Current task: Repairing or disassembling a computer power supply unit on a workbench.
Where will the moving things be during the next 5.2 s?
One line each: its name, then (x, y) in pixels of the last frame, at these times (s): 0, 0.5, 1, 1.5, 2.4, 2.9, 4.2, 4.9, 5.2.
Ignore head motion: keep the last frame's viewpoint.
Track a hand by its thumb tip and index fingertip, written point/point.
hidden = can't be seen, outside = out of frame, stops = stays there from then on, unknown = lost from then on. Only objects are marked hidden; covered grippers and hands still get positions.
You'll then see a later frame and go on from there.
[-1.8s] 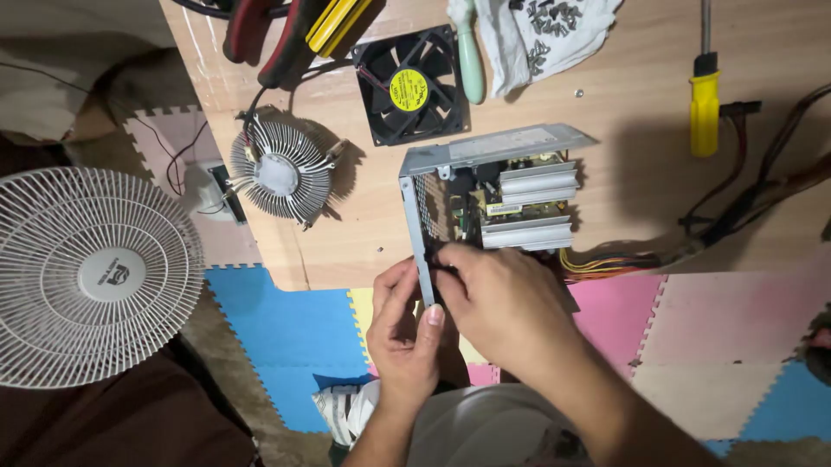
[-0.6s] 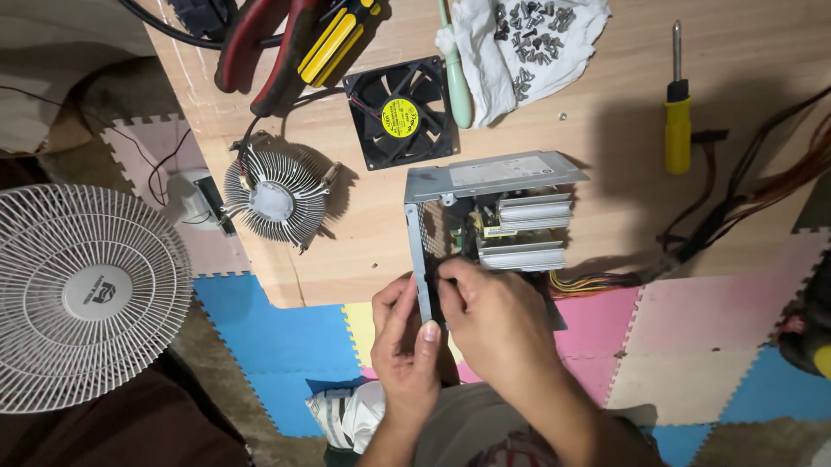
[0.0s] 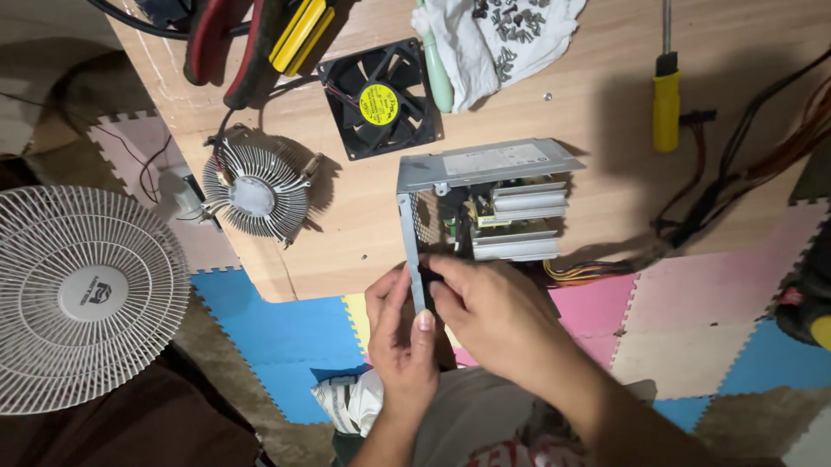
open metal power supply unit with cables: (486, 221) (479, 229) (486, 234) (485, 233) (493, 238) (493, 241) (490, 244) (499, 263) (488, 271)
left hand: (427, 312)/(409, 273) (423, 314)/(407, 279) (426, 318)/(411, 280) (426, 321)/(413, 279) (430, 318)/(415, 277) (429, 320)/(413, 274) (408, 280)/(411, 268) (417, 328)/(410, 326) (425, 328)/(415, 339)
right hand: (432, 286)/(422, 266) (451, 327)/(447, 281) (485, 341)/(459, 289) (477, 342)/(453, 283) (473, 340)/(452, 282) (469, 348)/(452, 280) (464, 331)/(440, 271) (462, 306)/(462, 284) (462, 308)/(467, 295)

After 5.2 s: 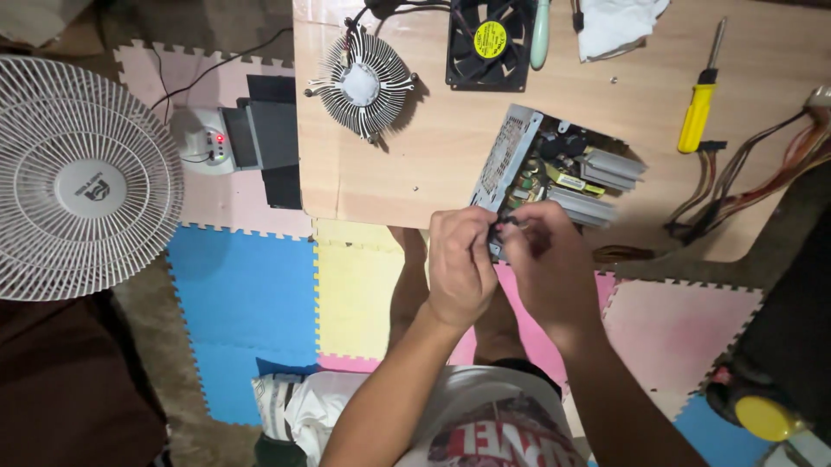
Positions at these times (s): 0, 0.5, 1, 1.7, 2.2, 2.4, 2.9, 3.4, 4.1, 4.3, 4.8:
open metal power supply unit with cables: (552, 185) (560, 172) (566, 169) (561, 174) (570, 169) (564, 178) (568, 176) (575, 174) stops
small black and red wired switch: (504, 223) (518, 215) (523, 207) (504, 215) (509, 208) (514, 213) (519, 215) (519, 221) (523, 218) (525, 211) (513, 210)
left hand: (484, 226)/(483, 222) (501, 225)/(500, 215) (510, 215)/(514, 205) (491, 216)/(491, 208) (484, 257)/(495, 248) (493, 264)/(499, 245) (472, 232)/(474, 226) (493, 232)/(497, 224) (515, 213)/(513, 207) (513, 213)/(510, 207) (500, 211)/(500, 206)
right hand: (508, 230)/(515, 220) (526, 224)/(526, 211) (522, 218)/(523, 207) (514, 212)/(522, 204) (517, 210)/(528, 202) (532, 211)/(536, 204) (520, 238)/(528, 198) (516, 240)/(535, 204) (521, 238)/(538, 205) (524, 234)/(542, 202) (514, 233)/(526, 201)

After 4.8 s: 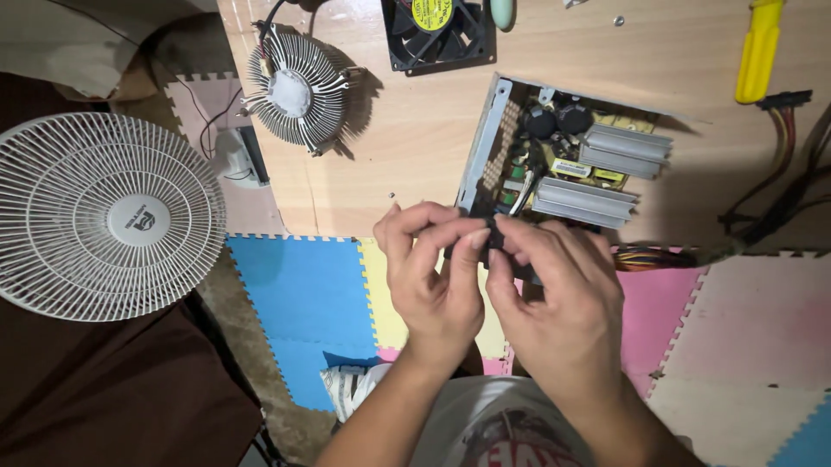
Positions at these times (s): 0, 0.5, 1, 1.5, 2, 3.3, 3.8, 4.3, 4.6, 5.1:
open metal power supply unit with cables: (561, 174) (551, 181) (543, 185) (547, 185) (557, 182) (563, 182) (560, 182) (561, 183) (565, 181) (555, 189)
small black and red wired switch: (492, 231) (486, 238) (484, 236) (483, 235) (481, 236) (476, 238) (474, 237) (477, 239) (480, 237) (484, 231)
left hand: (478, 233)/(476, 227) (472, 243)/(470, 237) (473, 241)/(465, 231) (470, 244)/(465, 233) (470, 245)/(467, 234) (463, 248)/(461, 231) (465, 240)/(434, 230) (470, 249)/(429, 233) (466, 245)/(422, 223) (466, 226)/(433, 203)
right hand: (497, 259)/(502, 221) (497, 261)/(502, 226) (494, 257)/(499, 222) (493, 259)/(497, 223) (491, 261)/(493, 225) (482, 258)/(485, 220) (478, 260)/(481, 223) (479, 260)/(485, 222) (485, 262)/(489, 223) (488, 255)/(499, 218)

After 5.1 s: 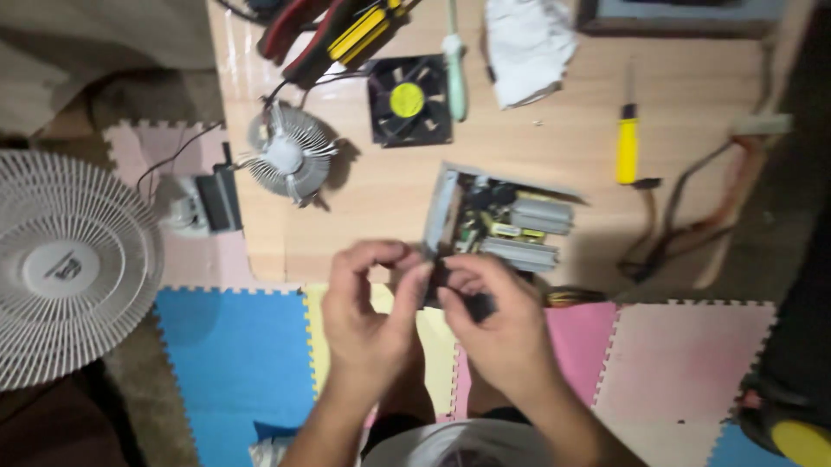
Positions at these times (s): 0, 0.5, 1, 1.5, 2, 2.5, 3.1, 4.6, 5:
open metal power supply unit with cables: (496, 236) (483, 249) (465, 250) stops
small black and red wired switch: (438, 275) (430, 281) (422, 287) stops
left hand: (422, 271)/(394, 252) (609, 99)/(630, 57) (438, 120)/(460, 79) (476, 78)/(479, 58) (452, 62)/(457, 28) (452, 60)/(460, 21) (446, 62)/outside (468, 34)/outside (461, 92)/(466, 67)
right hand: (441, 296)/(450, 263) (441, 316)/(445, 283) (580, 219)/(582, 198) (461, 169)/(450, 145) (530, 99)/(509, 71) (537, 137)/(489, 110) (562, 112)/(530, 72) (513, 81)/(512, 75) (517, 82)/(524, 79)

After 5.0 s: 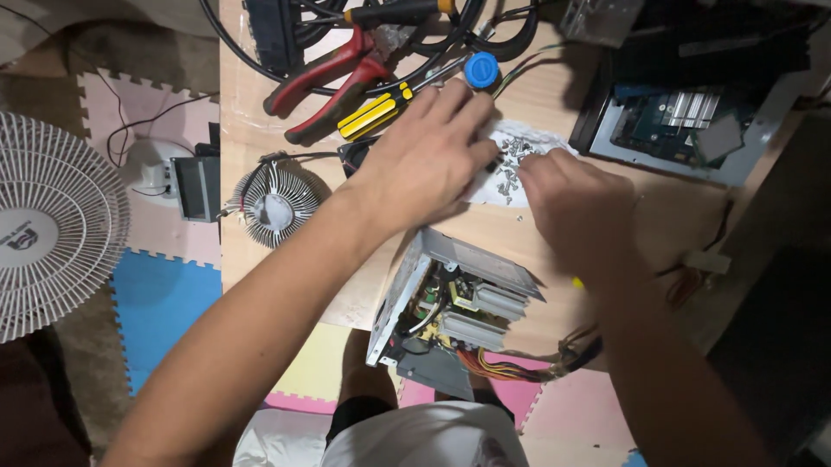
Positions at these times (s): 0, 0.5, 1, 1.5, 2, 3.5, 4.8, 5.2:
open metal power supply unit with cables: (448, 309) (448, 309) (448, 309) (448, 309) (455, 304) (459, 305) (460, 274) (461, 276)
yellow-handled screwdriver with black collar: (578, 280) (578, 280) (595, 249) (604, 253) (447, 376) (563, 377) (567, 376) (537, 371)
left hand: (469, 176)/(478, 154) (490, 171)/(509, 148) (503, 170)/(513, 153) (501, 166)/(518, 145) (407, 282)/(401, 259) (346, 338)/(344, 314) (405, 318)/(394, 280) (397, 318)/(388, 286)
right hand: (523, 175)/(530, 174) (536, 172)/(544, 173) (598, 245)/(602, 237) (588, 253)/(625, 230) (414, 361)/(426, 334) (542, 351)/(534, 327) (542, 336)/(547, 340) (513, 335)/(516, 314)

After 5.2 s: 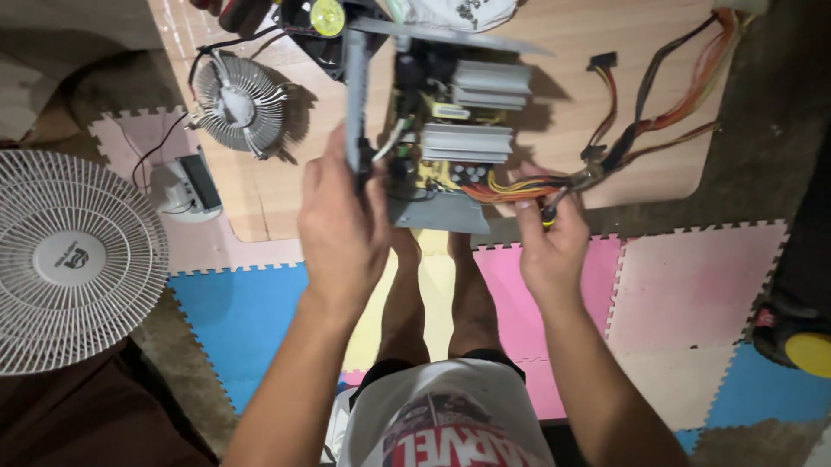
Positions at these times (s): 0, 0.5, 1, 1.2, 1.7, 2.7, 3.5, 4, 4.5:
open metal power supply unit with cables: (439, 127) (357, 112) (391, 88) (415, 91) (423, 146) (438, 147) (413, 137) (391, 141) (390, 145)
yellow-handled screwdriver with black collar: (551, 211) (540, 181) (555, 214) (561, 228) (577, 265) (520, 194) (501, 175) (464, 183) (466, 182)
left hand: (373, 172)/(342, 121) (312, 165)/(284, 132) (328, 140)/(298, 101) (353, 143)/(323, 102) (369, 185)/(341, 150) (409, 203)/(407, 165) (446, 202)/(424, 156) stops
right hand: (523, 195)/(522, 174) (519, 178)/(526, 138) (470, 192)/(474, 187) (453, 198)/(452, 168) (535, 241)/(532, 237) (476, 178)/(477, 168) (452, 159)/(452, 152) (460, 166)/(442, 153) (446, 158)/(446, 153)

